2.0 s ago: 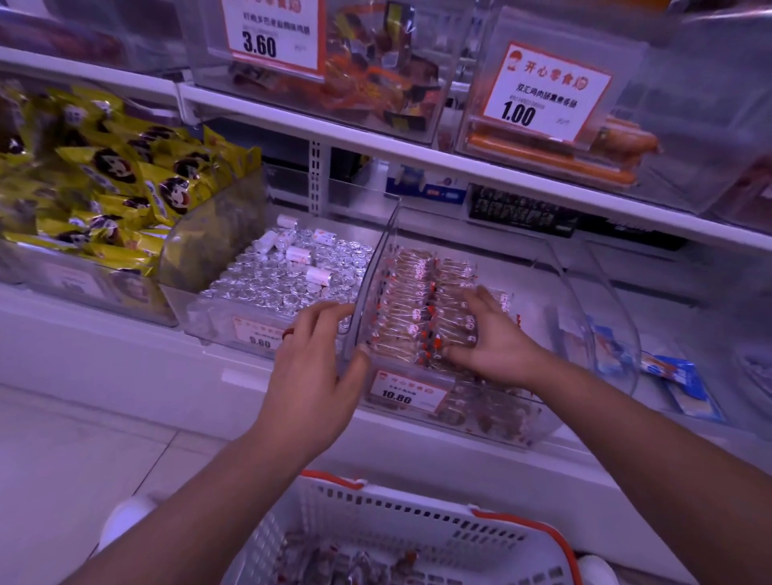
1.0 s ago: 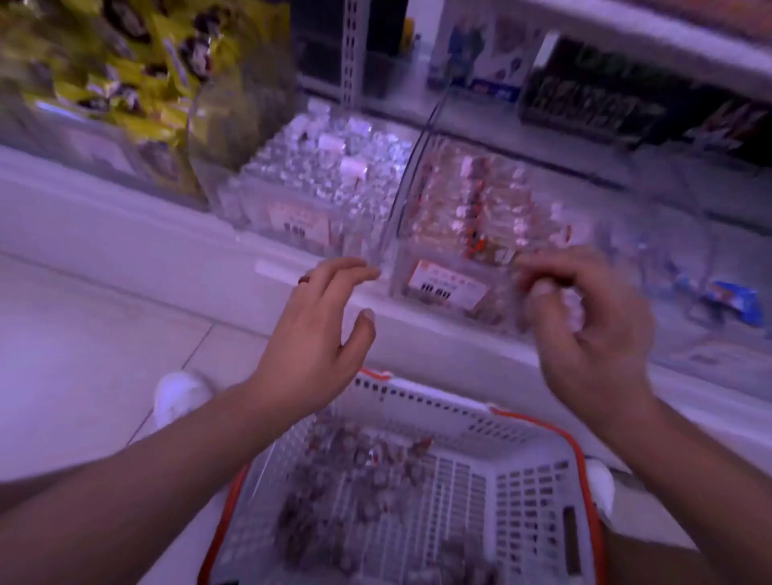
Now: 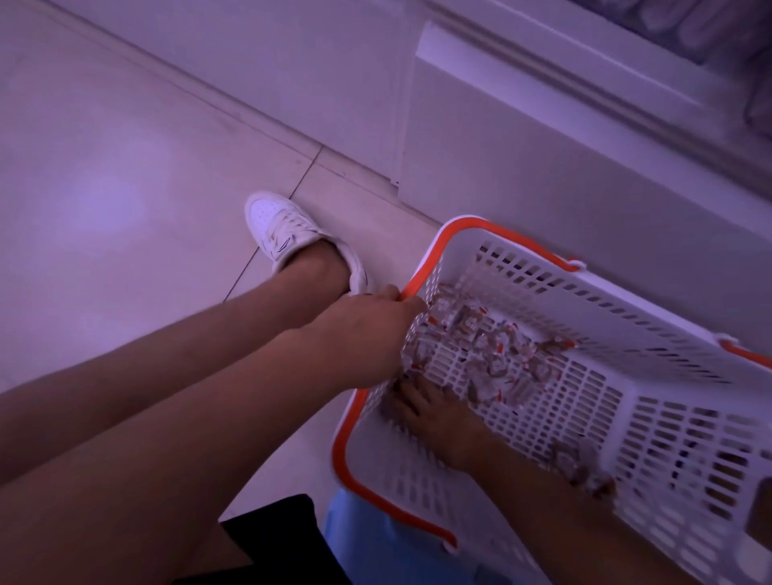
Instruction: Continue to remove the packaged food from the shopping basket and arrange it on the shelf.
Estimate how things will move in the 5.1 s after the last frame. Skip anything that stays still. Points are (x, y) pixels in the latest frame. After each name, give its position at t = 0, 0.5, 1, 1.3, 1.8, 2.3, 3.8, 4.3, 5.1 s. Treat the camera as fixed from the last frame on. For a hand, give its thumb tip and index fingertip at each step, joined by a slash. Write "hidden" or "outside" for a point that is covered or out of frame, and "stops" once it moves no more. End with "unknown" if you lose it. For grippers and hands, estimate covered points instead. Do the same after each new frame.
bunch of clear-wrapped brown snacks: (401, 396) (416, 389) outside hidden outside outside outside outside outside
left hand: (401, 339)/(430, 296) (399, 329)/(433, 296) outside/(712, 280) outside outside outside outside outside outside
right hand: (421, 423)/(402, 402) (424, 415)/(420, 376) (715, 378)/(640, 308) outside outside outside outside outside outside

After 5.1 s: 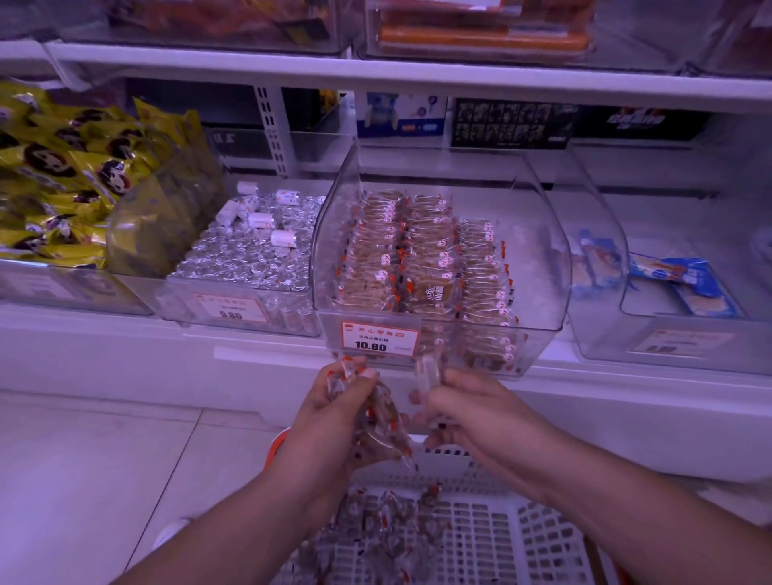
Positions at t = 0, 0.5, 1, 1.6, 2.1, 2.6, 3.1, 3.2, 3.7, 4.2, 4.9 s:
bunch of clear-wrapped brown snacks: (380, 408) (384, 417) (359, 417) (371, 390) (385, 410) (438, 314) (432, 284) (432, 286) (427, 289) stops
left hand: (378, 369)/(379, 361) (408, 394)/(398, 378) (367, 386)/(357, 363) (405, 371)/(381, 359) (434, 384)/(397, 348) (389, 324)/(370, 246) (313, 287)/(303, 255) (315, 291)/(303, 257) (321, 293)/(308, 252) (319, 299)/(308, 252) (329, 307)/(309, 252)
right hand: (419, 409)/(411, 410) (398, 389)/(389, 392) (415, 474)/(396, 443) (399, 408)/(408, 401) (407, 433)/(351, 406) (470, 339)/(433, 323) (434, 314)/(420, 244) (439, 315)/(417, 246) (435, 315)/(423, 272) (432, 301)/(421, 256) (432, 244)/(424, 263)

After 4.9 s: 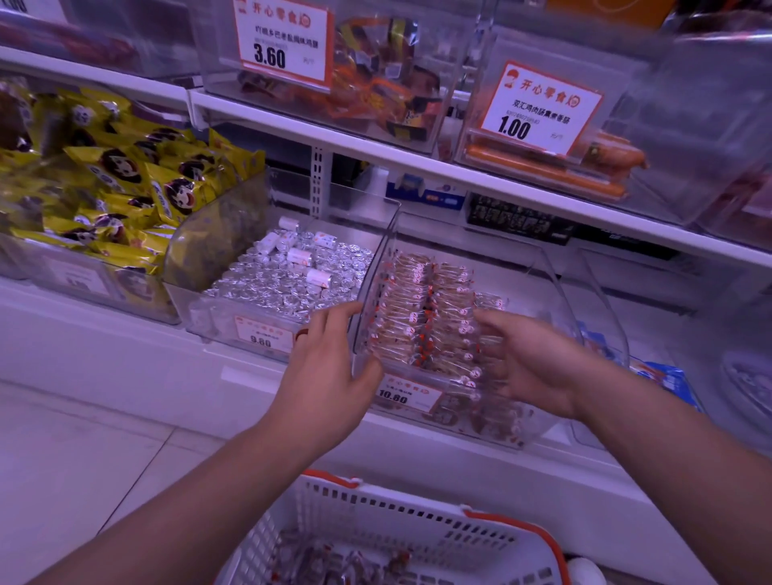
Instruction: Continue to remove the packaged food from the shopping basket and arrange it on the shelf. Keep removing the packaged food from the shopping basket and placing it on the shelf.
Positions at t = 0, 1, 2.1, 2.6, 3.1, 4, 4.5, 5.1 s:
bunch of clear-wrapped brown snacks: (347, 569) (347, 569) (336, 576) (339, 568) (344, 580) outside (374, 535) (434, 508)
left hand: (372, 354)/(361, 301) (359, 396)/(362, 346) (303, 569)/(307, 554) (324, 575)/(314, 539) outside/(333, 557) outside/(329, 584) (347, 533)/(350, 513) (420, 459)/(413, 441)
right hand: (467, 315)/(455, 329) (487, 357)/(468, 332) outside outside/(355, 566) outside/(361, 578) outside/(326, 574) (399, 532)/(398, 525) (436, 511)/(434, 479)

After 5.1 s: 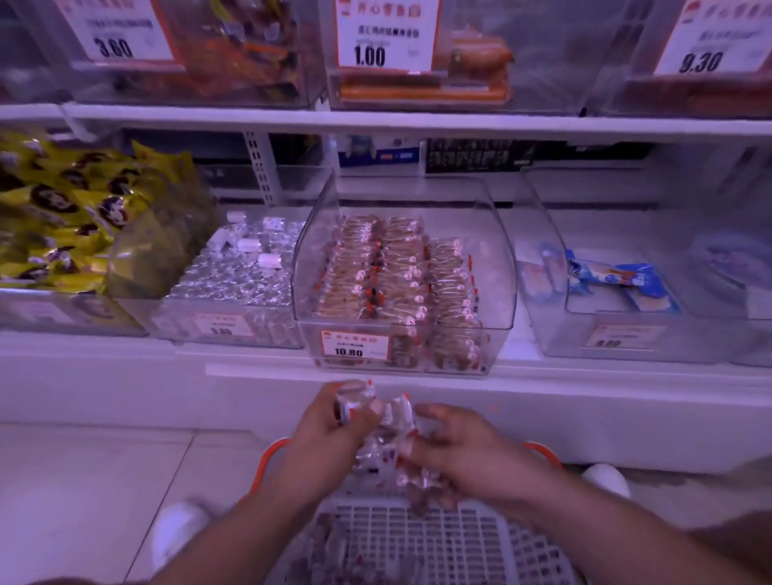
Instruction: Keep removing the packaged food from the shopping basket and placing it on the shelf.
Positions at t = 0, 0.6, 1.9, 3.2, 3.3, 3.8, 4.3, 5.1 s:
bunch of clear-wrapped brown snacks: (386, 440) (388, 411) (392, 405) (384, 402) (387, 409) (403, 394) (388, 407) (385, 394)
left hand: (378, 402)/(373, 388) (398, 386)/(401, 369) (379, 389)/(381, 364) (337, 376)/(372, 349) (352, 387)/(376, 352) (364, 366)/(375, 349) (351, 383)/(362, 364) (389, 392)/(384, 372)
right hand: (396, 443)/(396, 417) (408, 382)/(392, 390) (409, 378)/(397, 388) (413, 372)/(382, 381) (404, 380)/(372, 387) (423, 366)/(390, 370) (386, 390)/(375, 392) (406, 370)/(394, 382)

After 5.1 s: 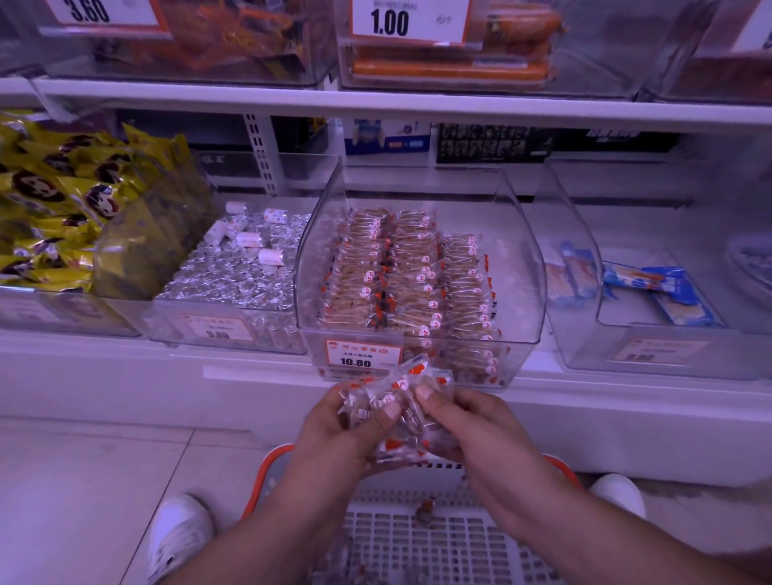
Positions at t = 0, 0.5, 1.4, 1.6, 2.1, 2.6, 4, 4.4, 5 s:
bunch of clear-wrapped brown snacks: (396, 413) (394, 423) (400, 416) (394, 418) (395, 433) (403, 270) (394, 272) (401, 272) (405, 276)
left hand: (400, 410)/(393, 386) (381, 408)/(379, 392) (386, 410)/(377, 388) (372, 401)/(367, 388) (357, 373)/(420, 394) (298, 240)/(316, 231) (388, 219)/(399, 220) (395, 297)/(410, 250) (405, 304)/(417, 243)
right hand: (419, 388)/(406, 398) (400, 416)/(399, 403) (412, 398)/(409, 393) (414, 407)/(395, 401) (384, 429)/(362, 405) (373, 291)/(423, 182) (367, 301)/(401, 202) (376, 314)/(407, 195) (511, 282)/(526, 239)

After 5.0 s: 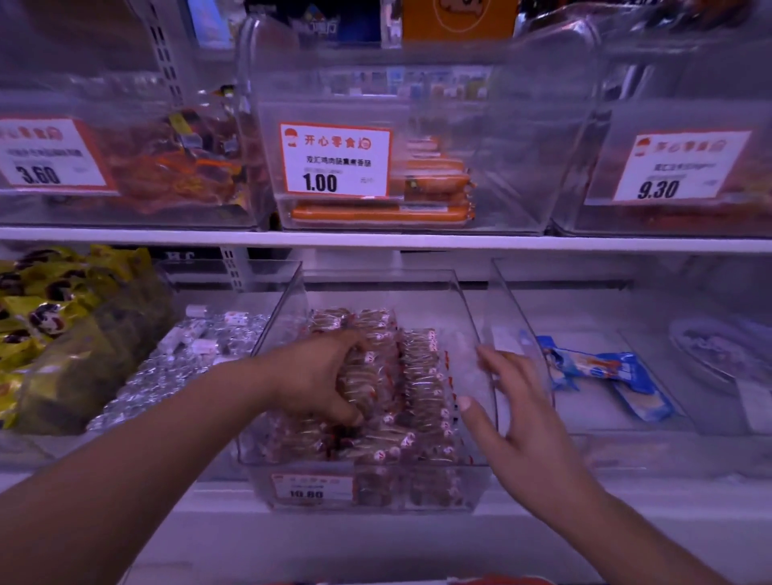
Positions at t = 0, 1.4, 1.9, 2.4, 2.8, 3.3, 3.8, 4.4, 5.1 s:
bunch of clear-wrapped brown snacks: (365, 380) (422, 333) (427, 334) (429, 338) (424, 338) (424, 338) (424, 338) hidden hidden
left hand: (360, 419)/(372, 350) (436, 353)/(438, 306) (447, 347)/(428, 329) (441, 349)/(445, 330) (422, 434)/(394, 447) (386, 502)/(410, 421) outside outside outside
right hand: (463, 397)/(474, 349) (465, 390)/(476, 332) (466, 390)/(482, 332) (470, 392)/(478, 341) (473, 391)/(481, 340) (480, 404)/(496, 352) outside outside outside

